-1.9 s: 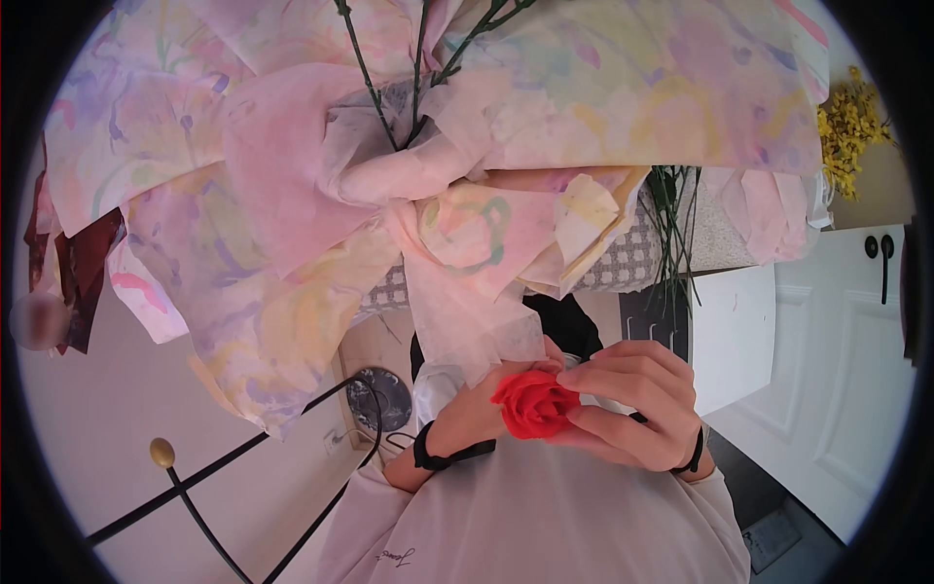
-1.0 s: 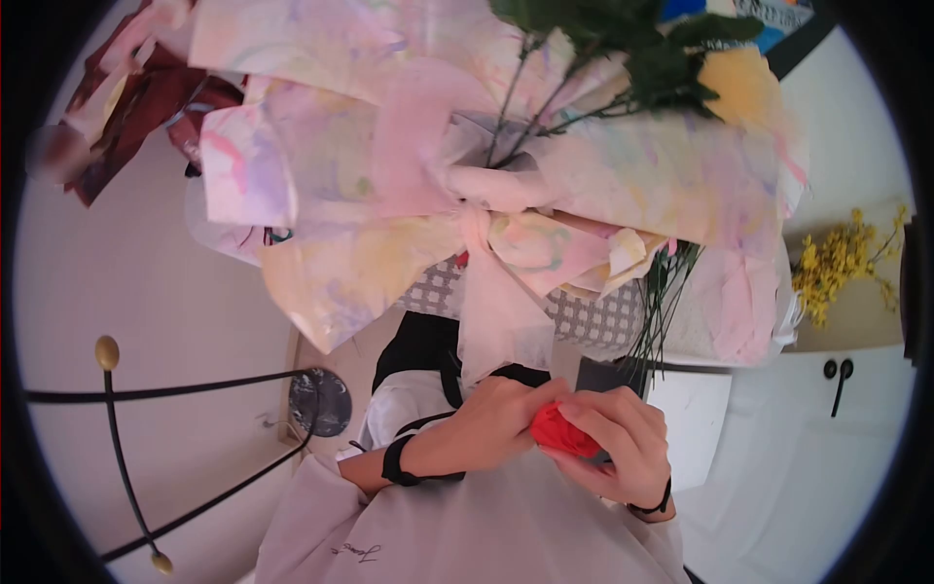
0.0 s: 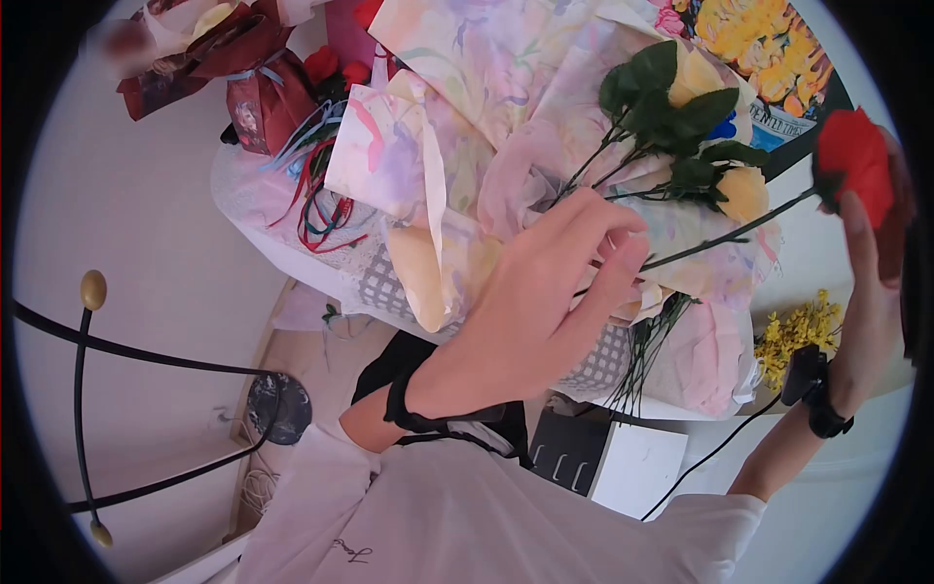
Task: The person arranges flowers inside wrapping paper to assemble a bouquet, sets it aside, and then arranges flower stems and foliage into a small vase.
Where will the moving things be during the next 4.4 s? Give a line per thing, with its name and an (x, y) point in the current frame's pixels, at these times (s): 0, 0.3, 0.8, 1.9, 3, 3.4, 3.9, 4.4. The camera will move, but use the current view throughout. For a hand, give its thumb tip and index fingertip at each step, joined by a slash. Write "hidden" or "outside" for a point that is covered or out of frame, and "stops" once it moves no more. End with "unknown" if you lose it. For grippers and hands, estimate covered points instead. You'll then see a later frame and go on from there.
red rose: (846, 168) hidden (768, 108) (716, 106) (701, 82) (707, 87) (705, 90) (705, 110)
left hand: (623, 261)/(637, 228) (587, 191)/(580, 148) (574, 176)/(580, 168) (557, 160)/(555, 152) (571, 168)/(565, 158) (584, 174)/(566, 141) (593, 193)/(591, 160) (597, 230)/(592, 187)

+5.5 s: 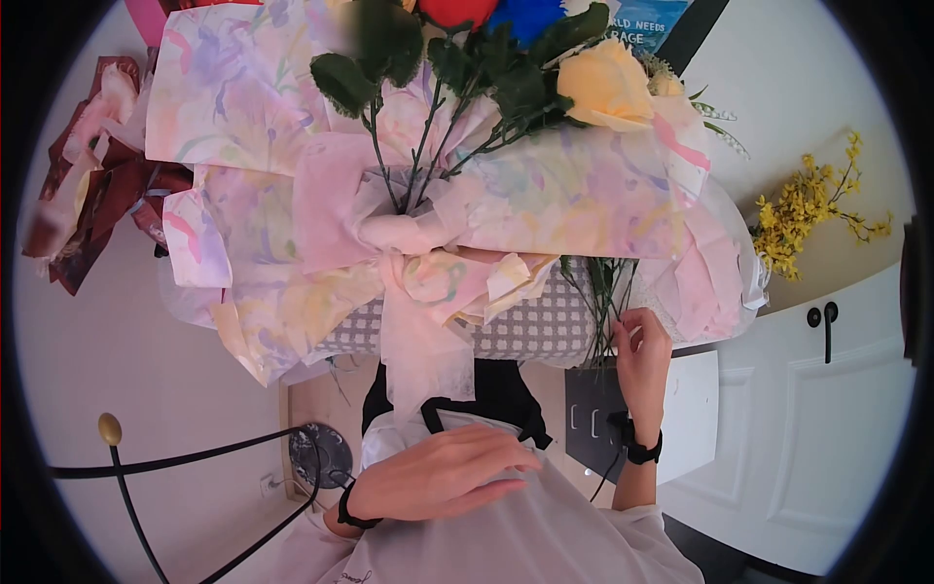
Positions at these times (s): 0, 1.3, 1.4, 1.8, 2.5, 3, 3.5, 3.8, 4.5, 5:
red rose: hidden (492, 394) (490, 406) (510, 456) (487, 450) (464, 475) (446, 444) (431, 441) (419, 425) (422, 430)
left hand: (518, 488)/(533, 466) (512, 450)/(535, 434) (497, 462)/(516, 446) (503, 471)/(517, 440) (485, 463)/(502, 413) (477, 481)/(497, 451) (445, 463)/(463, 418) (430, 458)/(440, 409) (419, 432)/(426, 390) (417, 431)/(423, 389)
right hand: (624, 324)/(629, 321) (484, 438)/(468, 413) (492, 442)/(475, 419) (545, 499)/(557, 494) (531, 463)/(524, 455) (497, 497)/(499, 488) (480, 468)/(474, 454) (465, 483)/(457, 476) (459, 454)/(443, 442) (458, 457)/(447, 441)

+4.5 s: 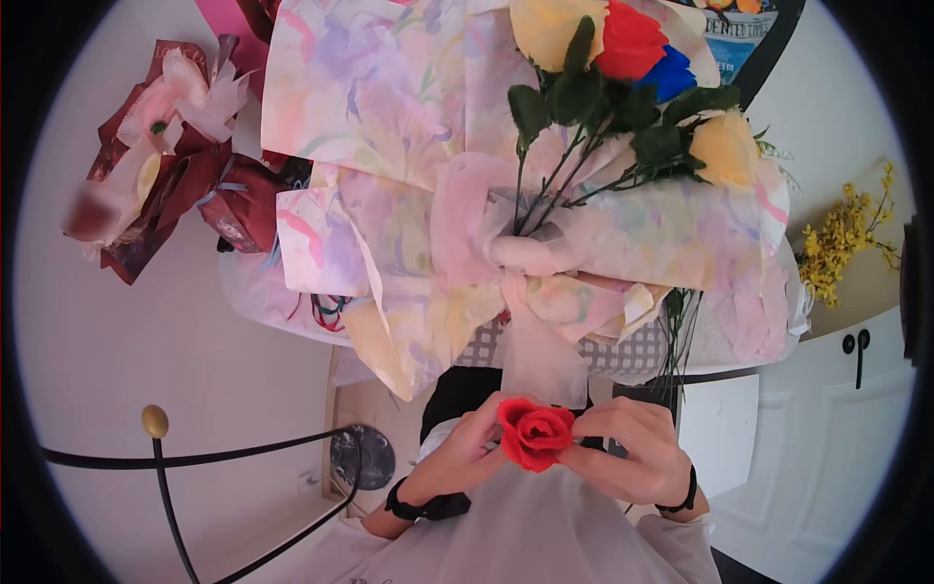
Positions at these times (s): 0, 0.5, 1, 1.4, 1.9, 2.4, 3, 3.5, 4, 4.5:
red rose: (534, 434) (538, 438) (553, 449) (551, 439) (545, 442) (560, 448) (567, 461) (558, 444) (560, 432) (565, 417)
left hand: (525, 440)/(537, 401) (524, 439)/(536, 401) (542, 437)/(561, 409) (549, 436)/(558, 405) (554, 431)/(558, 397) (558, 434)/(572, 403) (539, 431)/(566, 415) (539, 418)/(555, 407) (546, 409)/(559, 399) (539, 403)/(550, 392)
right hand: (574, 459)/(568, 447) (573, 462)/(573, 447) (582, 464)/(597, 447) (584, 443)/(594, 426) (583, 441)/(595, 428) (604, 434)/(605, 424) (597, 450)/(596, 435) (586, 435)/(592, 422) (588, 419)/(602, 410) (590, 433)/(594, 421)

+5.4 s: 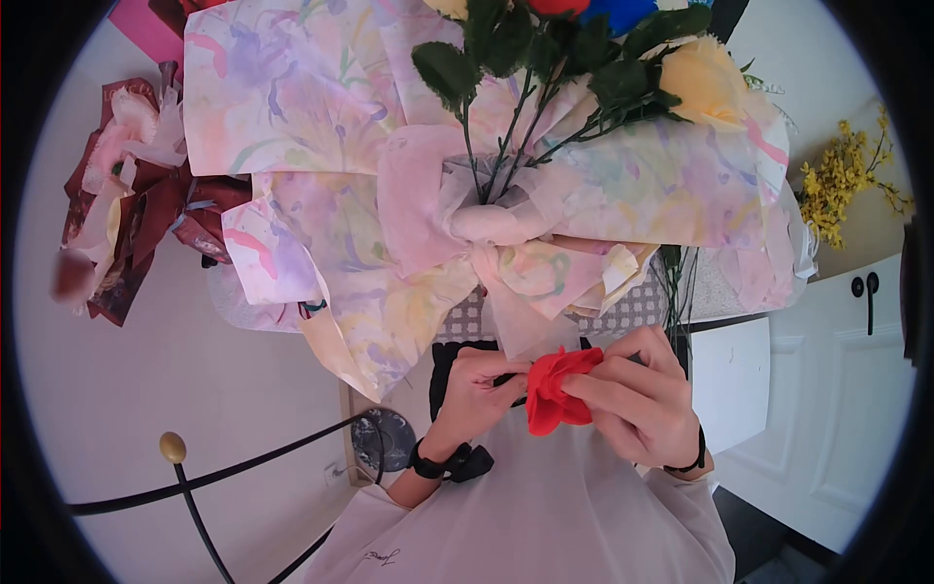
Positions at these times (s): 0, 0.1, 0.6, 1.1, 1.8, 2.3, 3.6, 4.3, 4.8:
red rose: (559, 390) (555, 388) (562, 383) (561, 379) (567, 377) (564, 369) (556, 360) (556, 393) (573, 388)
left hand: (525, 376)/(537, 363) (524, 376)/(536, 363) (526, 374)/(535, 360) (524, 369)/(532, 356) (527, 366)/(532, 353) (527, 364)/(531, 354) (525, 367)/(529, 358) (536, 386)/(550, 378) (529, 380)/(536, 372)
right hand: (591, 412)/(573, 380) (583, 413)/(568, 386) (577, 396)/(589, 387) (573, 390)/(579, 371) (581, 380)/(598, 378) (563, 409)/(574, 370) (566, 390)/(574, 376) (550, 387)/(569, 375) (554, 419)/(570, 370)

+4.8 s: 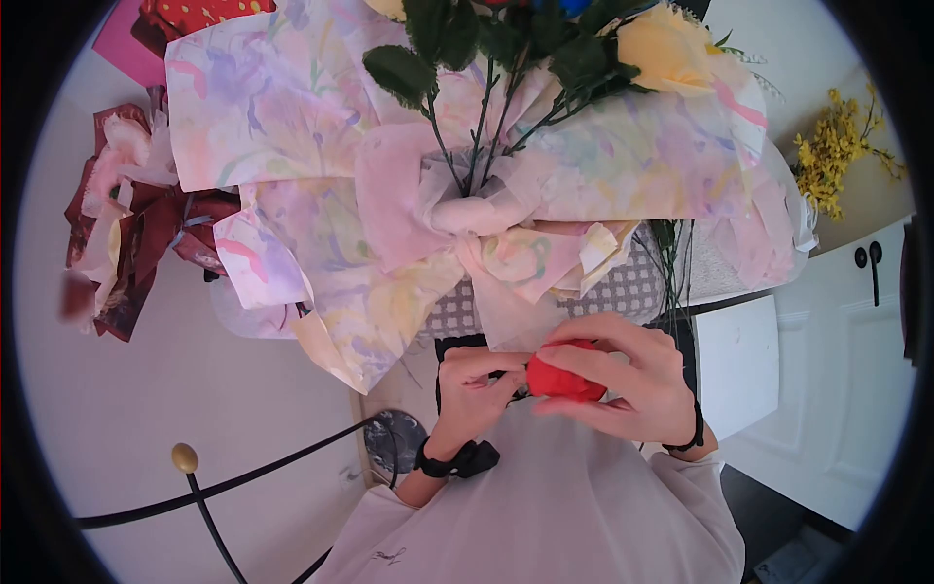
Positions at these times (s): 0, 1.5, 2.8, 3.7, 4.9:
red rose: (565, 374) (545, 393) hidden outside (203, 20)
left hand: (523, 369)/(529, 361) (532, 382)/(536, 368) (112, 367)/(181, 276) (422, 6)/outside (338, 55)/(336, 73)
right hand: (546, 406)/(555, 355) (573, 402)/(579, 377) (541, 451)/(541, 435) (550, 435)/(549, 420) (543, 430)/(536, 414)

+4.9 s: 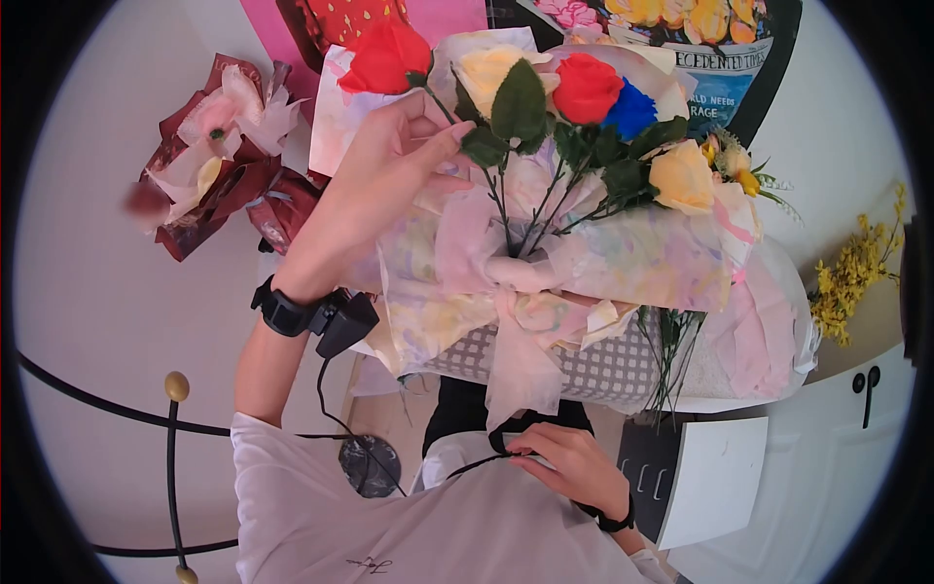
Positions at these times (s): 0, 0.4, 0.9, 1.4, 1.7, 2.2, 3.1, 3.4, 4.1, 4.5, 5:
red rose: (388, 58) (399, 28) (429, 40) (414, 55) (411, 52) (397, 59) (357, 94) stops
blue rose: hidden hidden hidden hidden hidden hidden hidden hidden (772, 277) (749, 256) (762, 285)
left hand: (466, 127)/(458, 137) (454, 110)/(468, 103) (456, 138)/(480, 131) (454, 161)/(484, 143) (457, 164)/(485, 151) (451, 161)/(446, 170) (434, 200)/(417, 195) (424, 210)/(409, 198) (464, 465)/(472, 453) (493, 461)/(503, 452) (508, 451)/(516, 440)
right hand: (521, 463)/(520, 448) (522, 463)/(521, 447) (518, 459)/(517, 442) (513, 462)/(513, 445) (511, 464)/(511, 447) (633, 414)/(633, 410) (665, 364)/(672, 364) (679, 360)/(682, 365) (689, 351)/(693, 352) (673, 348)/(672, 342) (671, 358)/(671, 359)

